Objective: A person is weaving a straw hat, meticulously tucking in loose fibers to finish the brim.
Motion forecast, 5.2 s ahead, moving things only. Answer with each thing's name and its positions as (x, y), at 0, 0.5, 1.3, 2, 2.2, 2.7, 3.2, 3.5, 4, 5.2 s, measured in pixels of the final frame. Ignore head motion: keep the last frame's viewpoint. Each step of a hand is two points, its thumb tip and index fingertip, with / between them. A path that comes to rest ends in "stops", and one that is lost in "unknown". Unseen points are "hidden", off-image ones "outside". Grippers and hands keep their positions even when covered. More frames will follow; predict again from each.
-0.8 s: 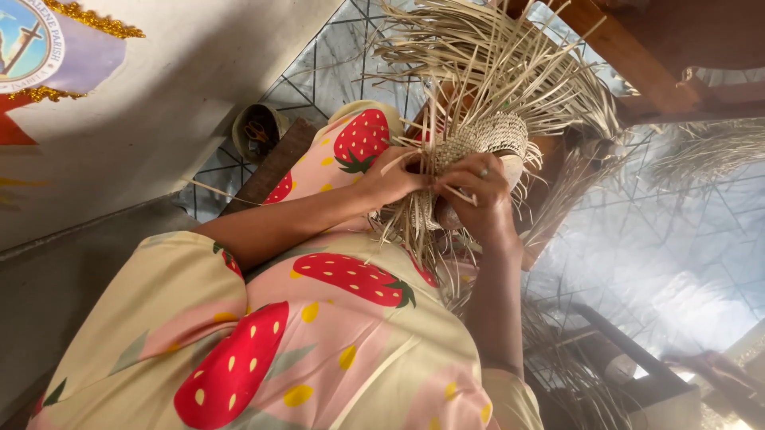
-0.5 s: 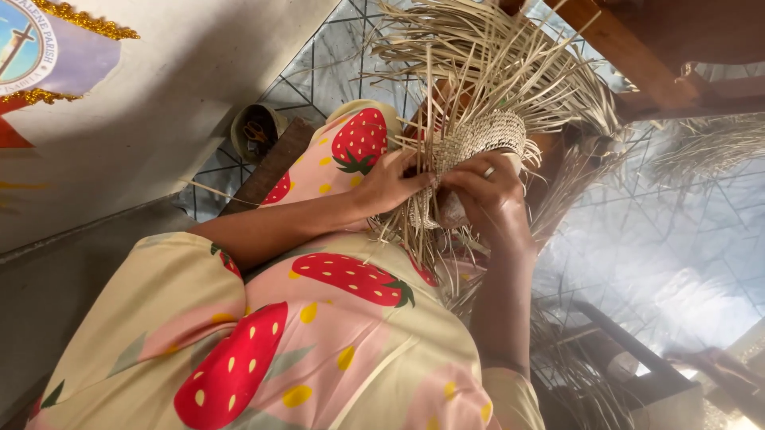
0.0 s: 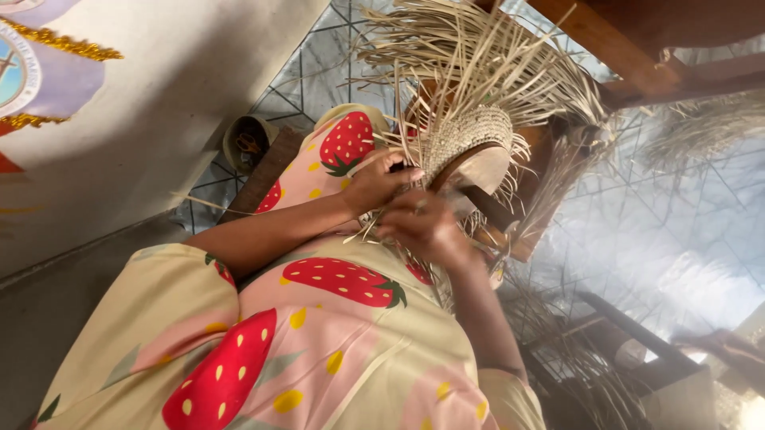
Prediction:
woven straw hat on wooden mold: (464, 155) (461, 169) (461, 177) stops
bundle of straw strips: (552, 185) (538, 212) (571, 237) (535, 239) (532, 237) (526, 241) (517, 238) (515, 246) (529, 219) (534, 250)
single straw strip: hidden hidden hidden hidden hidden hidden (545, 180) (554, 177) (637, 143) (469, 236)
left hand: (422, 172)/(414, 175) (413, 167)/(397, 175) (372, 165)/(369, 141) (554, 171)/(545, 167) (538, 158)/(537, 167) (547, 190)/(546, 186) (482, 206)/(488, 193) (492, 209)/(506, 219) (508, 125)/(503, 122) (395, 220)/(393, 240)
right hand: (380, 220)/(389, 216) (515, 251)/(527, 251) (511, 291)/(523, 289) (507, 296)/(521, 296) (504, 296)/(516, 297) (499, 294)/(511, 292) (496, 293)/(507, 293) (494, 292)/(506, 290) (487, 281)/(489, 272) (549, 252)/(536, 252)

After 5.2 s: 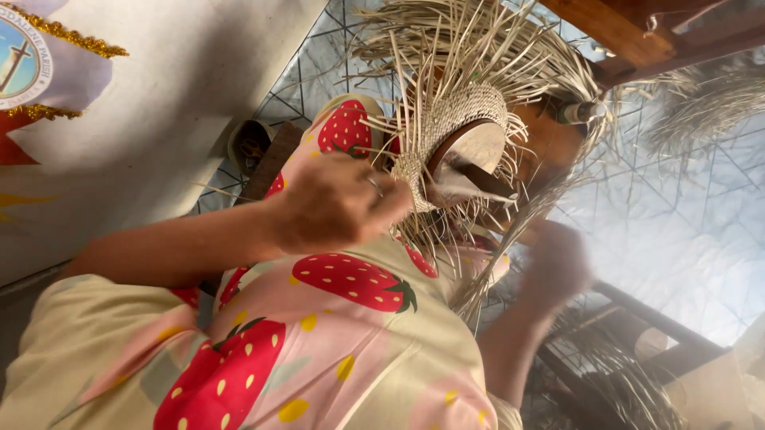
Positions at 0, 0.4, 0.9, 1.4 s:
single straw strip: (460, 193) (442, 219) (446, 221) (370, 224)
left hand: (386, 184)/(386, 203) (422, 199)/(433, 195) (444, 221)/(439, 208) unknown
right hand: (548, 221)/(535, 223) (449, 243)/(438, 233) (445, 230)/(434, 236) (515, 271)/(507, 280)

